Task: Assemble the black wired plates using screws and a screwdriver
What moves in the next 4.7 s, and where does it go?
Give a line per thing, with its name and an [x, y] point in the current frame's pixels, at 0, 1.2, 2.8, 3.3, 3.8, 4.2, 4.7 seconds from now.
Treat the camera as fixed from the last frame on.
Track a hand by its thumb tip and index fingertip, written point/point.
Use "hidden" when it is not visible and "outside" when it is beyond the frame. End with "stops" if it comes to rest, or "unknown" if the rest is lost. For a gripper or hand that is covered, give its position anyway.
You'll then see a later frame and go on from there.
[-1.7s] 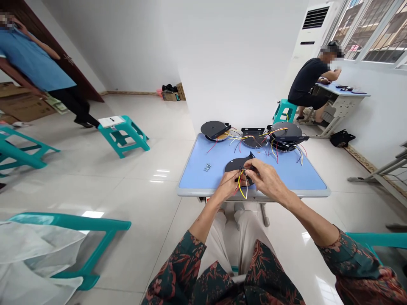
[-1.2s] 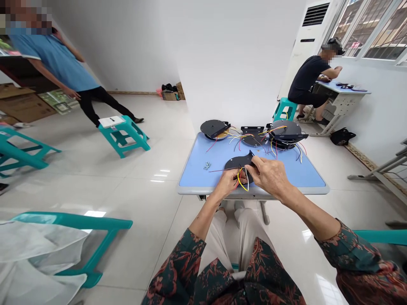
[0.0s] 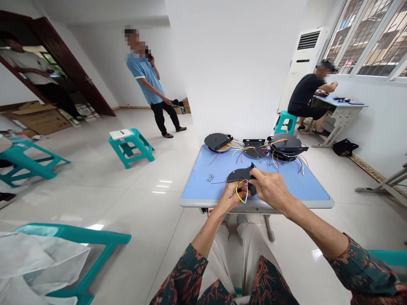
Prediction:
black round plate with wires: [241, 179] [239, 180] [239, 179] [246, 182] [250, 178] stops
black-handled screwdriver: [251, 175] [249, 175] [250, 176] [261, 174] [267, 161] stops
left hand: [248, 192]/[244, 196] [252, 191]/[248, 195] [249, 192]/[247, 195] [250, 195]/[252, 190] [200, 183]/[205, 180] [206, 181]/[208, 180] [231, 171]/[232, 171]
right hand: [252, 179]/[251, 179] [249, 174]/[252, 179] [251, 178]/[252, 177] [265, 163]/[266, 170] [270, 151]/[267, 154] [271, 154]/[267, 158] [275, 151]/[272, 155]

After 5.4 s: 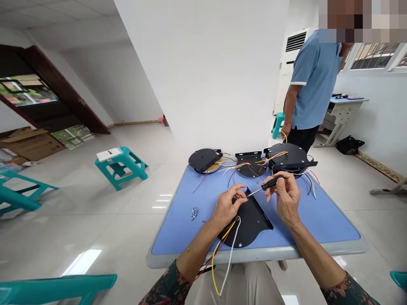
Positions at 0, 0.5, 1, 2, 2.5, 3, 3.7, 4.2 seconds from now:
black-handled screwdriver: [267, 185] [265, 185] [263, 190] [287, 194] [293, 204] [295, 205] [298, 238] [292, 255]
small silver screw: [247, 197] [246, 198] [248, 199] [262, 239] hidden hidden [260, 237] [257, 238]
left hand: [244, 198]/[246, 188] [245, 197]/[247, 188] [246, 200]/[249, 191] [240, 193]/[241, 193] [261, 238]/[259, 239] [262, 228]/[264, 232] [253, 237]/[261, 238] [251, 238]/[259, 238]
right hand: [279, 178]/[276, 177] [276, 180]/[273, 178] [264, 191]/[265, 185] [294, 189]/[296, 185] [298, 200]/[298, 194] [303, 200]/[302, 194] [305, 239]/[312, 230] [294, 260]/[297, 252]

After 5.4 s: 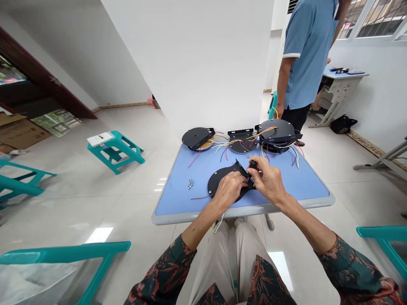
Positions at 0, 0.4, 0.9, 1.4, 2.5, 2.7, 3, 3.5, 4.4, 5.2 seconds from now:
black-handled screwdriver: [252, 167] [251, 166] [246, 166] [246, 166] [243, 164] [246, 164] [243, 168] [243, 169] [248, 168] [255, 159]
left hand: [244, 182]/[247, 185] [240, 180]/[247, 180] [242, 180]/[247, 182] [246, 180]/[248, 183] [245, 181]/[249, 177] [248, 181]/[249, 179] [248, 182]/[248, 183] [247, 182]/[246, 181] [210, 180]/[212, 177] [190, 178]/[193, 179]
right hand: [250, 168]/[248, 165] [248, 168]/[246, 163] [244, 168]/[242, 163] [242, 164]/[242, 165] [245, 167]/[237, 162] [243, 168]/[242, 165] [244, 167]/[238, 165] [243, 167]/[238, 166] [245, 164]/[246, 161] [260, 145]/[259, 146]

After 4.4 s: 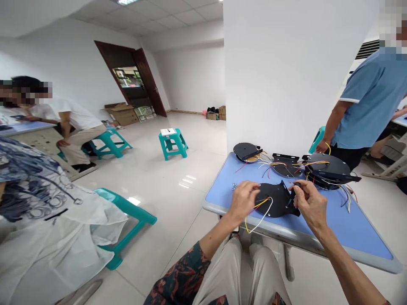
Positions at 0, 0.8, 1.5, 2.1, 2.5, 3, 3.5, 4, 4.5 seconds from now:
black-handled screwdriver: [296, 191] [303, 185] [298, 170] [297, 169] [297, 169] [297, 169] [293, 170] [287, 174] [286, 174]
left hand: [256, 190]/[259, 188] [237, 183]/[239, 184] [276, 182]/[279, 181] [276, 182]/[280, 177] [276, 182]/[280, 177] [275, 181]/[279, 177] [275, 184]/[280, 179] [274, 187]/[280, 189] [274, 186]/[279, 188]
right hand: [294, 187]/[294, 184] [312, 174]/[310, 175] [308, 164]/[306, 164] [306, 166]/[304, 165] [305, 165]/[304, 166] [305, 166]/[300, 164] [300, 168]/[293, 166] [289, 170]/[285, 169] [288, 171]/[284, 170]

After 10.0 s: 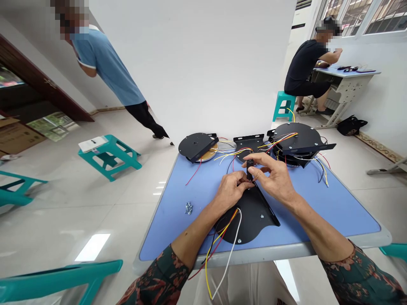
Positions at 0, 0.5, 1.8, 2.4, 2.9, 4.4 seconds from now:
black round plate with wires: [247, 215] [246, 216] [242, 213] [249, 209] [246, 205] [251, 211]
black-handled screwdriver: [250, 169] [250, 171] [244, 172] [247, 173] [277, 157] [291, 184]
left hand: [252, 183]/[248, 187] [249, 184]/[250, 188] [249, 185]/[249, 188] [247, 184]/[250, 184] [249, 178]/[250, 174] [239, 183]/[243, 180]
right hand: [249, 167]/[244, 160] [249, 170]/[240, 165] [244, 175]/[235, 169] [248, 172]/[238, 164] [282, 152]/[276, 143] [297, 173]/[292, 172]

